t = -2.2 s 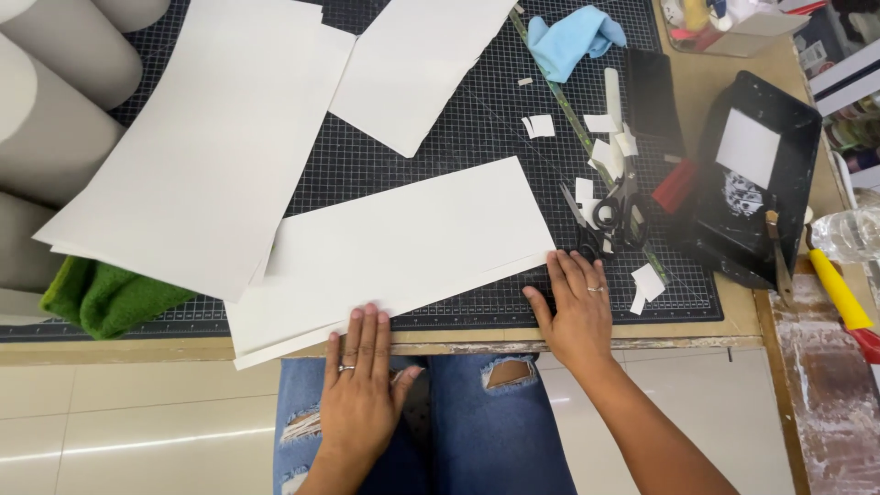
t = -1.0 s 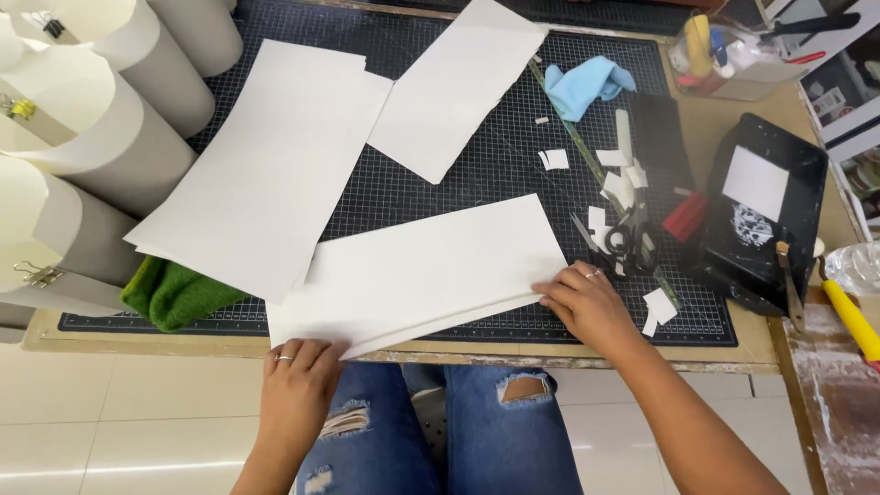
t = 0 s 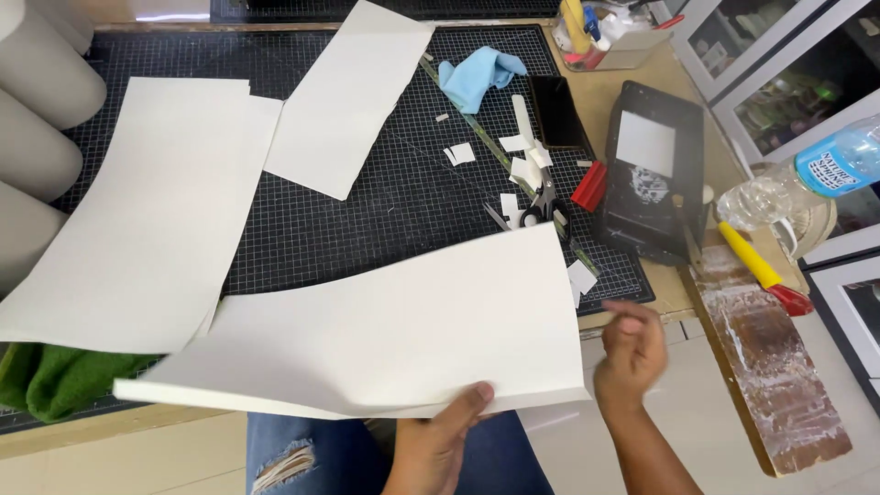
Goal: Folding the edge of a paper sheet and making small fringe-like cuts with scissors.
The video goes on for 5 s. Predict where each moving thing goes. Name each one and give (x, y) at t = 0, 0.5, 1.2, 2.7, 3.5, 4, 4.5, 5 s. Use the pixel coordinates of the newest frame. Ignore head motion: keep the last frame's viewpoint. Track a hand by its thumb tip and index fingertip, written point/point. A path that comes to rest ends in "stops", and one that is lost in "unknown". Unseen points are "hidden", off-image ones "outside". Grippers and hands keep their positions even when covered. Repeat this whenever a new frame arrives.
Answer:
long white paper sheet with folded edge: (392, 334) (396, 303) (493, 299) (140, 325) (130, 340) (131, 343) (131, 348) (124, 361)
black-handled scissors: (500, 220) hidden hidden (476, 375) (468, 379) (466, 380) (453, 395) (447, 390)
left hand: (486, 387)/(446, 335) (469, 362)/(438, 317) (543, 379)/(534, 343) (381, 330)/(367, 308) (375, 339)/(360, 317) (374, 342)/(359, 318) (374, 342)/(363, 323) (364, 356)/(360, 336)
right hand: (628, 320)/(610, 311) (552, 261)/(558, 268) (601, 241)/(596, 242) (465, 419)/(468, 427) (457, 426)/(457, 430) (453, 428)/(458, 432) (438, 448)/(450, 446) (432, 439)/(444, 443)

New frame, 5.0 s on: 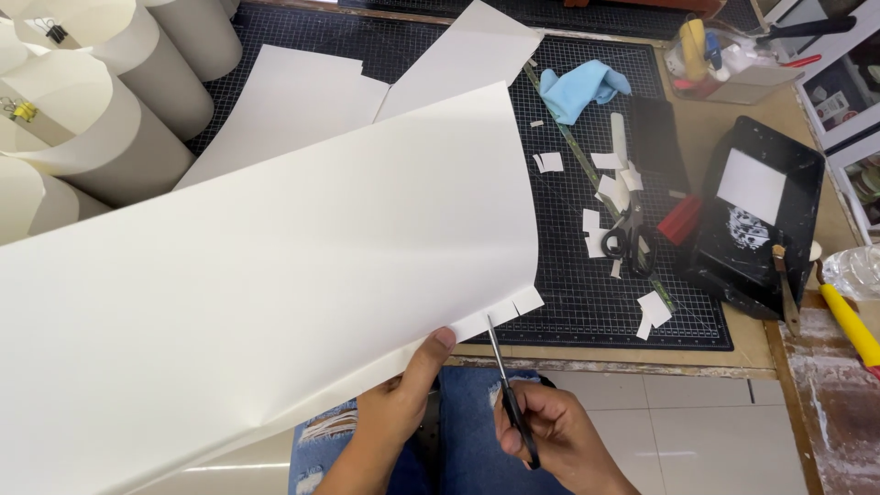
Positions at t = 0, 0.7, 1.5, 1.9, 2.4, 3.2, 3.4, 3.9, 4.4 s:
long white paper sheet with folded edge: (247, 292) (246, 289) (247, 287) (247, 289) (251, 286) (269, 298) (270, 293) (270, 281) (284, 284)
black-handled scissors: (507, 389) (507, 393) (493, 395) (491, 397) (486, 401) (485, 400) (485, 398) (481, 407) (474, 405)
left hand: (446, 336)/(444, 316) (448, 339)/(441, 316) (435, 342)/(430, 325) (434, 343)/(431, 320) (441, 335)/(432, 314) (426, 347)/(419, 323) (428, 347)/(421, 323) (432, 337)/(415, 309) (418, 344)/(410, 321)
right hand: (497, 430)/(504, 439) (490, 436)/(492, 431) (479, 442)/(495, 445) (479, 445)/(493, 449) (476, 445)/(483, 450) (473, 447)/(487, 453) (471, 445)/(486, 452) (465, 449)/(476, 450) (464, 451)/(471, 451)

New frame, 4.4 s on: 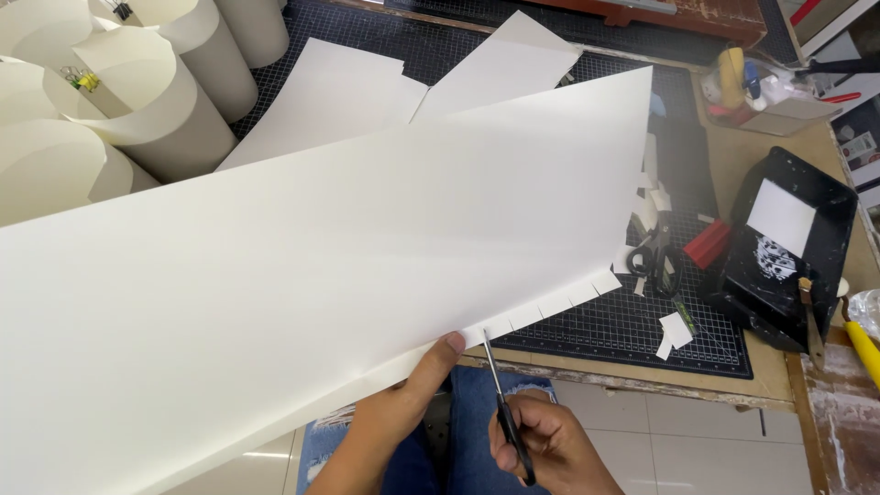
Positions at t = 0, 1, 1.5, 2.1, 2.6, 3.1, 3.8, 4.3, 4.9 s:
long white paper sheet with folded edge: (330, 268) (342, 266) (348, 286) (347, 277) (347, 273) (337, 268) (347, 278) (349, 284) (351, 287)
left hand: (455, 338)/(445, 316) (449, 343)/(443, 311) (447, 341)/(441, 331) (448, 341)/(442, 325) (452, 341)/(445, 340) (450, 337)/(441, 322) (441, 343)/(437, 325) (448, 346)/(442, 325) (450, 345)/(447, 328)
right hand: (490, 448)/(495, 449) (497, 430)/(499, 439) (484, 448)/(492, 455) (489, 453)/(492, 458) (482, 453)/(491, 458) (475, 451)/(487, 454) (479, 450)/(488, 452) (480, 453)/(485, 459) (481, 459)/(487, 462)

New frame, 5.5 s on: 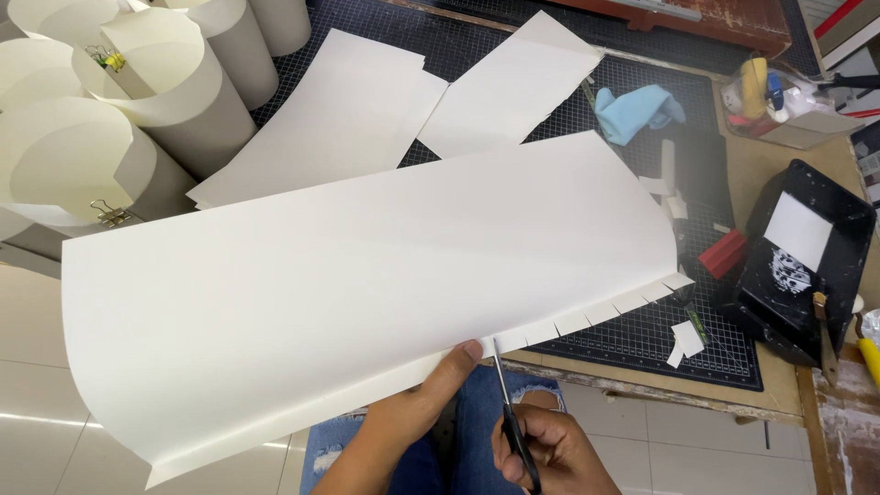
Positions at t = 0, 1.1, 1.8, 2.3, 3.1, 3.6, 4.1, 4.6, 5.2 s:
long white paper sheet with folded edge: (388, 283) (385, 268) (403, 275) (409, 275) (381, 262) (389, 261) (404, 261) (418, 263) (427, 261)
black-handled scissors: (509, 412) (518, 397) (509, 405) stops
left hand: (473, 345)/(470, 323) (456, 338)/(476, 344) (460, 340)/(462, 321) (467, 338)/(465, 329) (459, 341)/(462, 333) (461, 340)/(465, 330) (473, 336)/(471, 328) (454, 334)/(466, 334) (459, 336)/(465, 326)
right hand: (498, 457)/(502, 460) (507, 436)/(508, 443) (495, 452)/(505, 460) (491, 447)/(500, 456) (496, 450)/(494, 459) (491, 452)/(496, 461) (484, 444)/(490, 452) (488, 443)/(491, 453) (492, 449)/(493, 457)

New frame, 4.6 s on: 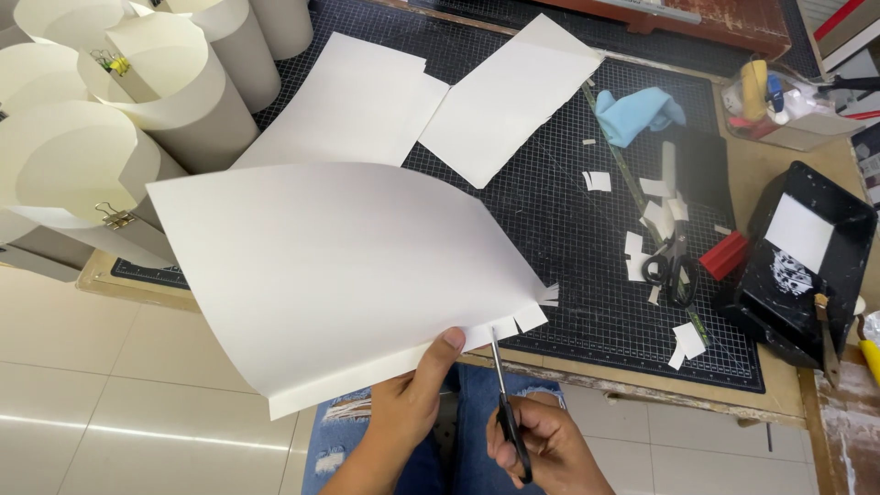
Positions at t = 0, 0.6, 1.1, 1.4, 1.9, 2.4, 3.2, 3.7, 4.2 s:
long white paper sheet with folded edge: (419, 264) (428, 262) (428, 262) (436, 257) (445, 252) (453, 262) (457, 256) (462, 255) (465, 253)
left hand: (455, 335)/(467, 334) (460, 336)/(466, 327) (463, 337)/(470, 332) (460, 336)/(468, 329) (451, 336)/(449, 320) (460, 336)/(468, 325) (461, 334)/(462, 319) (454, 339)/(457, 329) (453, 337)/(445, 316)

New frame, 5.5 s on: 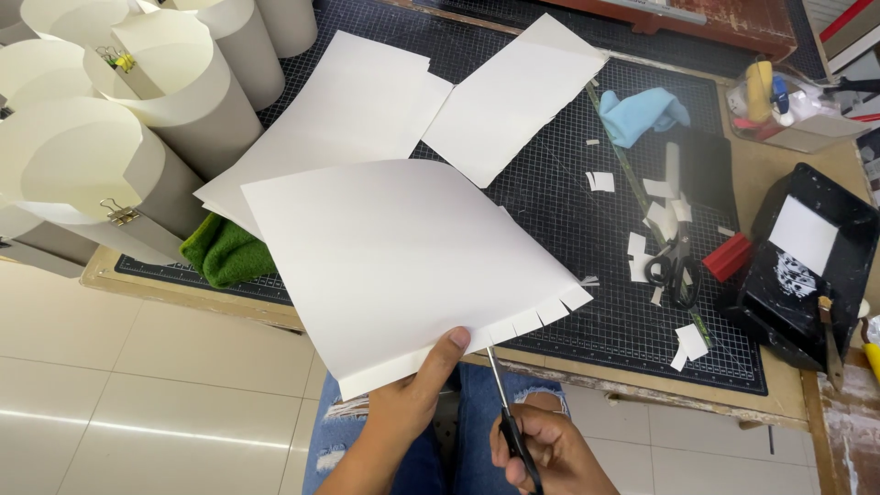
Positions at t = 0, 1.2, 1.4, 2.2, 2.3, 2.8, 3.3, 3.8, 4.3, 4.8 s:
long white paper sheet with folded edge: (470, 247) (487, 244) (490, 244) (496, 238) (497, 237) (499, 239) (502, 239) (501, 235) (503, 232) (492, 269)
black-handled scissors: (507, 417) (502, 409) (502, 409) (507, 397) (504, 401) (502, 408) (503, 409) (501, 415) (505, 395) (498, 413)
left hand: (460, 333)/(452, 313) (462, 337)/(457, 312) (461, 337)/(458, 313) (448, 342)/(462, 332) (450, 340)/(460, 320) (459, 341)/(467, 323) (463, 342)/(471, 330) (458, 337)/(466, 330) stops
right hand: (508, 453)/(498, 459) (491, 449)/(498, 463) (489, 452)/(499, 464) (495, 434)/(498, 445) (491, 445)/(494, 453) (495, 449)/(495, 461) (498, 454)/(496, 463) (493, 453)/(492, 461) (493, 431)/(498, 445) (487, 452)/(492, 462)

